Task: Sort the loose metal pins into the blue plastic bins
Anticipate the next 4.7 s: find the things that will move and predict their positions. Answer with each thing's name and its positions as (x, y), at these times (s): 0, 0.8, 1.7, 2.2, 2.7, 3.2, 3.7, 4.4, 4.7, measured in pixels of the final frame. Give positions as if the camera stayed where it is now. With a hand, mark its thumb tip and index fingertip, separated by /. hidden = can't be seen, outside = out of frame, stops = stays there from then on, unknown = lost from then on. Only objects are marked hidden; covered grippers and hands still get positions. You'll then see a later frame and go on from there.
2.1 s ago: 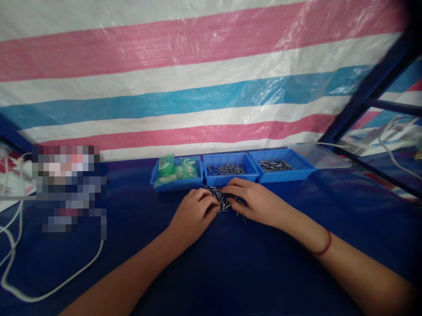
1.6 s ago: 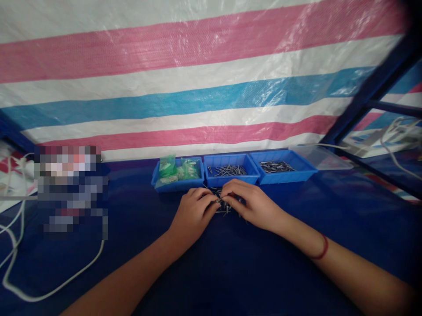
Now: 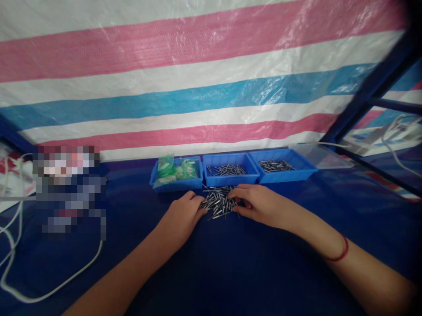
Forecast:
pile of loose metal pins: (218, 202) (218, 204) (223, 202) (220, 213) (220, 213) (230, 206) (228, 207) (224, 202) (223, 210)
metal pin: hidden (222, 231) (213, 229) (219, 196) (217, 198) (258, 159) hidden hidden hidden
left hand: (206, 209)/(207, 204) (218, 210)/(221, 200) (205, 203)/(213, 201) (214, 199)/(219, 195) (214, 196)/(215, 195) (225, 216)/(220, 191) (224, 224)/(223, 198) (220, 212)/(225, 195) (220, 208)/(224, 196)
right hand: (234, 208)/(229, 203) (225, 204)/(217, 201) (221, 237)/(224, 236) (221, 200)/(222, 205) (219, 202)/(219, 205) (259, 160)/(259, 163) (238, 216)/(238, 207) (232, 197)/(226, 198) (229, 197)/(226, 199)

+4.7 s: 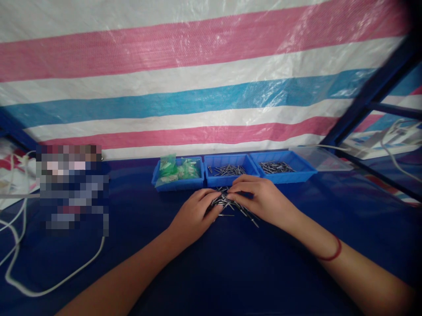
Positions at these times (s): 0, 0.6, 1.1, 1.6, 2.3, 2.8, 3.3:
left hand: (221, 207)/(226, 196) (221, 204)/(222, 202) (216, 199)/(216, 193) (232, 229)/(231, 222) (221, 217)/(220, 216) (214, 197)/(218, 200) (219, 200)/(221, 201)
right hand: (230, 197)/(227, 199) (223, 197)/(221, 199) (234, 187)/(232, 191) (254, 172)/(253, 173) (237, 199)/(238, 205) (226, 201)/(224, 202) (225, 196)/(224, 198)

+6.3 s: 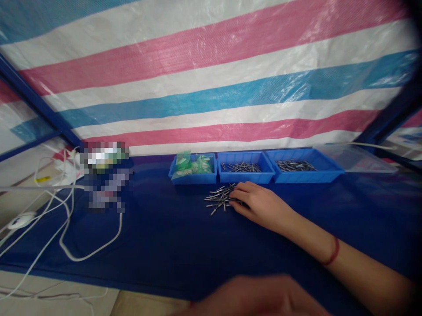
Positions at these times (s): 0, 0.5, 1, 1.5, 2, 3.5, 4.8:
pile of loose metal pins: (223, 197) (231, 196) (228, 199) (228, 199) (236, 194) stops
metal pin: hidden hidden (227, 186) (228, 187) (287, 148) hidden hidden
right hand: (234, 203)/(234, 204) (237, 193)/(232, 194) (231, 190)/(229, 189) (232, 190)/(230, 190) (286, 150)/(284, 151) (239, 183)/(237, 185) (238, 183)/(237, 186)

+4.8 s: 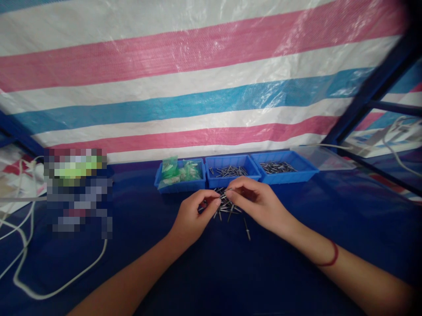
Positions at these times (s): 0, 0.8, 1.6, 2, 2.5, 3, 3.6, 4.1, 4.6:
metal pin: hidden hidden (217, 199) (220, 200) (222, 199) (261, 154) hidden hidden hidden
metal pin: (247, 230) (247, 230) (247, 230) (247, 230) (247, 230) (247, 230) (241, 237) (224, 200) (221, 200)
left hand: (218, 203)/(220, 198) (214, 207)/(218, 203) (213, 201)/(219, 193) (220, 205)/(221, 196) (219, 204)/(221, 203) (231, 222)/(235, 210) (238, 242)/(245, 240) (222, 206)/(223, 200) (224, 207)/(224, 204)
right hand: (229, 192)/(228, 194) (233, 216)/(227, 206) (225, 205)/(221, 202) (224, 198)/(223, 201) (226, 196)/(224, 197) (265, 161)/(263, 163) (244, 191)/(244, 197) (227, 200)/(226, 201) (225, 199)/(224, 201)

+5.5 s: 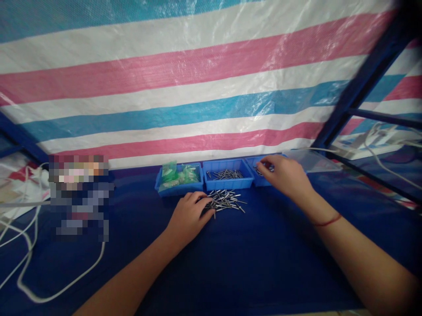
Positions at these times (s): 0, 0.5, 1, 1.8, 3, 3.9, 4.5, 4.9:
metal pin: hidden hidden hidden hidden hidden (217, 199) (214, 198) (247, 162)
left hand: (214, 210)/(214, 201) (211, 208)/(213, 208) (216, 205)/(218, 206) (213, 200)/(214, 200) (219, 217)/(219, 218) (216, 203)/(217, 204) (215, 203)/(216, 203) (214, 206)/(214, 200)
right hand: (259, 166)/(261, 169) (223, 211)/(221, 212) (218, 213)/(218, 212) (215, 207)/(215, 209) (243, 179)/(237, 179) (218, 199)/(221, 199) (220, 199)/(221, 201) (253, 166)/(251, 168)

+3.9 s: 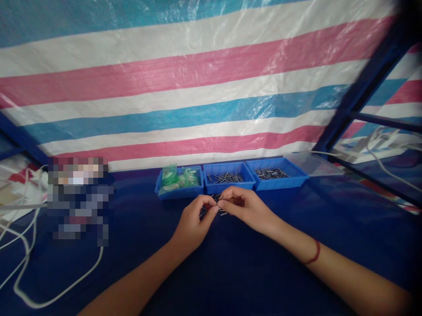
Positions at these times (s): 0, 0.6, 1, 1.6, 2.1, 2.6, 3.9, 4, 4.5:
metal pin: (218, 204) (215, 203) (248, 166) hidden hidden hidden hidden hidden hidden
metal pin: hidden hidden hidden hidden (216, 211) (216, 208) (270, 164) hidden hidden
left hand: (216, 208)/(217, 209) (216, 207)/(216, 207) (215, 211)/(215, 204) (211, 211)/(213, 209) (214, 206)/(220, 204) (214, 206)/(216, 200) (213, 213)/(213, 206) (212, 213)/(213, 207) (211, 210)/(214, 209)
right hand: (219, 204)/(221, 204) (221, 204)/(221, 206) (254, 171)/(252, 172) (239, 184)/(237, 185) (217, 217)/(217, 215) (215, 219)/(211, 218) (272, 162)/(270, 164) (270, 164)/(270, 165) (227, 202)/(223, 201)

